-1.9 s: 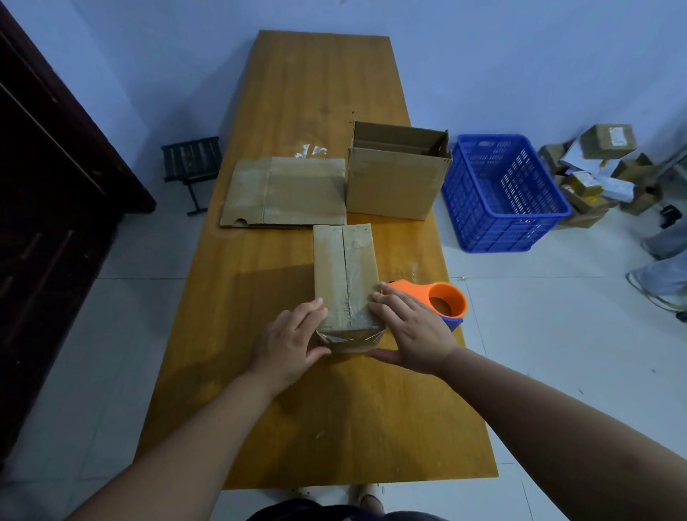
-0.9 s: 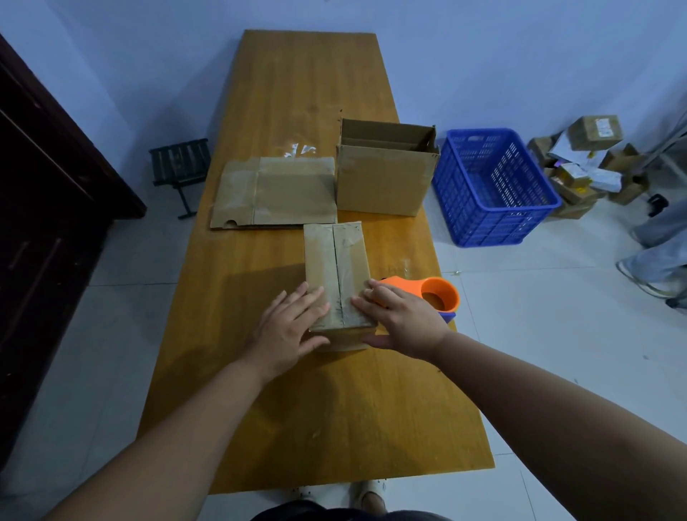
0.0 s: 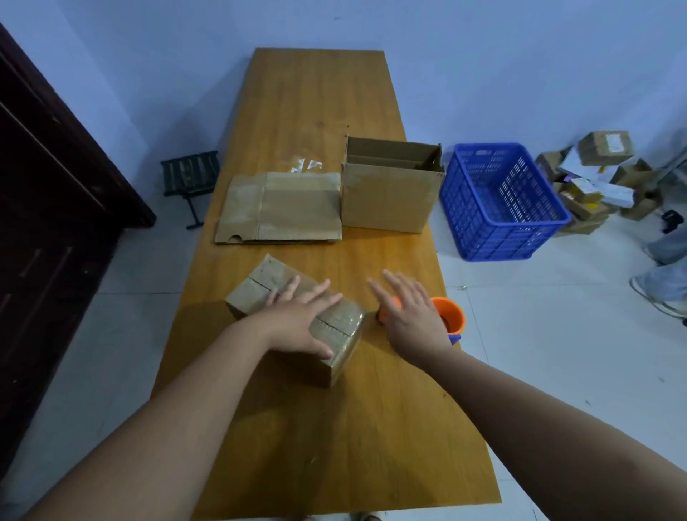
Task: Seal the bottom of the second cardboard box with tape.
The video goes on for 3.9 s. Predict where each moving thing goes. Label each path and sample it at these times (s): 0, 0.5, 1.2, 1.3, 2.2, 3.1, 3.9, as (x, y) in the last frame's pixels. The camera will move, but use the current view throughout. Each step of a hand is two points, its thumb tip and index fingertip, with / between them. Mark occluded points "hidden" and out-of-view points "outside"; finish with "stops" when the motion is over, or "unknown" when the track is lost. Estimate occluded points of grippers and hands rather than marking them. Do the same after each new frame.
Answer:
taped brown cardboard box: (297, 315) (292, 313) (342, 313) (352, 314) (331, 313) stops
orange and blue tape dispenser: (432, 318) (418, 320) (416, 270) (416, 254) (361, 328) (357, 325) (347, 308)
left hand: (335, 352)/(342, 288) (333, 302)/(293, 264) (337, 306)/(319, 274) (343, 314)/(337, 295) (315, 283)/(329, 301) (303, 286)/(303, 282) (278, 290)/(276, 288)
right hand: (382, 314)/(369, 274) (415, 346)/(430, 298) (401, 288)/(420, 265) (404, 274)/(407, 245) (375, 345)/(343, 333) (369, 345)/(340, 329) (355, 315)/(342, 300)

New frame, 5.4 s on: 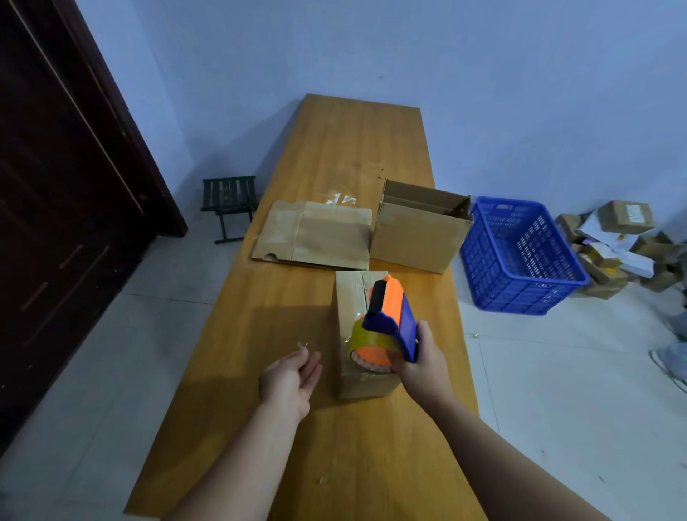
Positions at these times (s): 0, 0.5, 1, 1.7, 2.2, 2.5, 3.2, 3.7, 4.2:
taped brown cardboard box: (363, 331) (363, 332) (367, 329) (364, 318) stops
left hand: (314, 354)/(310, 352) (315, 371)/(319, 367) (314, 374)/(318, 367) (307, 345)/(311, 341) (308, 340)/(311, 338) (310, 343)/(313, 339) (301, 374)/(302, 361) (309, 345)/(312, 328) (370, 313)/(367, 302)
right hand: (383, 346)/(395, 328) (395, 339)/(397, 314) (393, 346)/(402, 321) (376, 351)/(391, 321) stops

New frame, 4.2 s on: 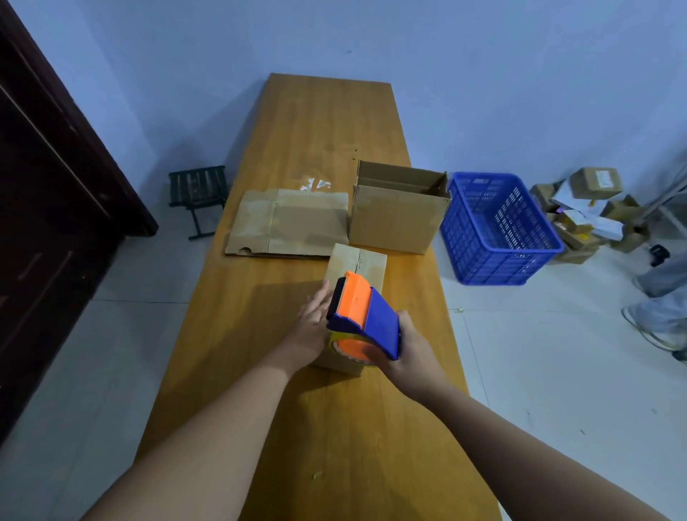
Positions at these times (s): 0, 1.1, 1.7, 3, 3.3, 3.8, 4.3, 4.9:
taped brown cardboard box: (349, 305) (352, 305) (352, 303) (339, 304) stops
orange and blue tape dispenser: (365, 319) (400, 338) (410, 344) (414, 336) (411, 338) (417, 350) (416, 348) (428, 350)
left hand: (351, 303)/(347, 291) (348, 316)/(340, 289) (362, 323)/(340, 287) (363, 331)/(360, 298) stops
right hand: (357, 345)/(374, 322) (409, 362)/(416, 336) (408, 363)/(416, 341) (409, 354)/(416, 321) (406, 355)/(413, 326) (430, 348)/(416, 320) (383, 342)/(410, 332) (379, 352)/(399, 345)

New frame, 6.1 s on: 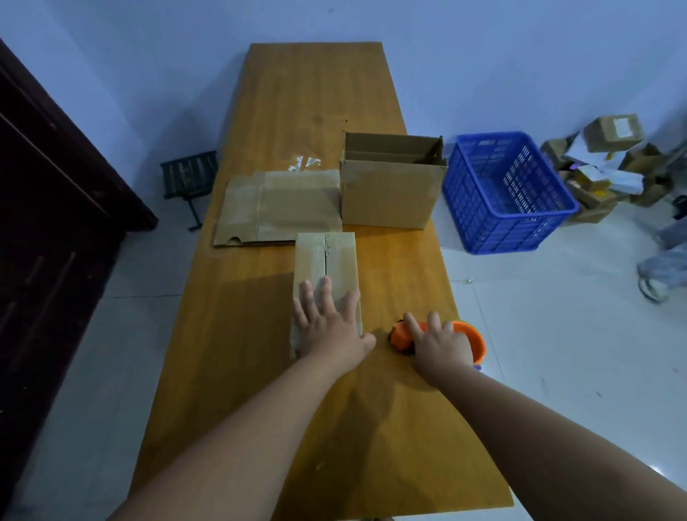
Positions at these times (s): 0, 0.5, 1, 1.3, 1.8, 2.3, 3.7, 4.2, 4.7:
left hand: (368, 331)/(353, 285) (361, 317)/(357, 280) (295, 331)/(336, 309) (311, 328)/(324, 307) (286, 367)/(307, 329) (306, 359)/(310, 328) (308, 354)/(310, 326) (323, 351)/(309, 326) (352, 303)/(285, 279)
right hand: (415, 341)/(408, 306) (402, 344)/(398, 305) (374, 314)/(375, 283) (359, 342)/(349, 320) (365, 346)/(348, 320) (358, 347)/(350, 320) (354, 349)/(348, 318) (349, 348)/(348, 318) (344, 311)/(351, 294)

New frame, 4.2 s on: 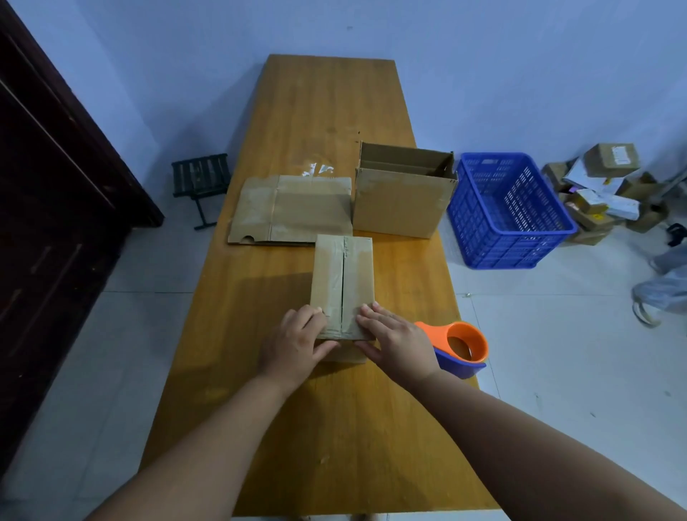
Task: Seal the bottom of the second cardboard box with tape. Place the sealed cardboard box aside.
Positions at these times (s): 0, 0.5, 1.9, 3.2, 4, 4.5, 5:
taped brown cardboard box: (342, 297) (335, 296) (347, 256) (402, 242) (407, 234) (412, 231) (412, 231)
left hand: (333, 348)/(322, 322) (365, 302)/(300, 277) (231, 258)/(262, 263) (390, 232)/(355, 210) (361, 200)/(348, 202) (301, 158)/(302, 145) (250, 202)/(230, 198)
right hand: (358, 346)/(359, 317) (357, 310)/(363, 295) (378, 292)/(383, 251) (435, 233)/(450, 193) (451, 203)/(461, 206) (333, 171)/(329, 172) (316, 202)/(329, 186)

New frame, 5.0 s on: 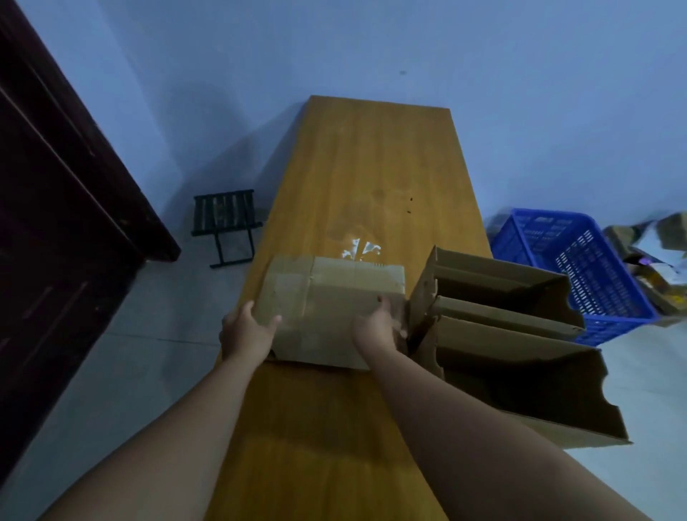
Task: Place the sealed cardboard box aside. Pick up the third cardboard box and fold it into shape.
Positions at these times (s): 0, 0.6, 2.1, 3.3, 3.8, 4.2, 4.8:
brown cardboard box with notched flaps: (327, 312) (308, 335) outside outside outside outside outside
left hand: (276, 311)/(251, 297) (243, 328)/(229, 343) outside outside outside outside outside
right hand: (364, 318)/(382, 291) (321, 362)/(353, 324) outside outside outside outside outside

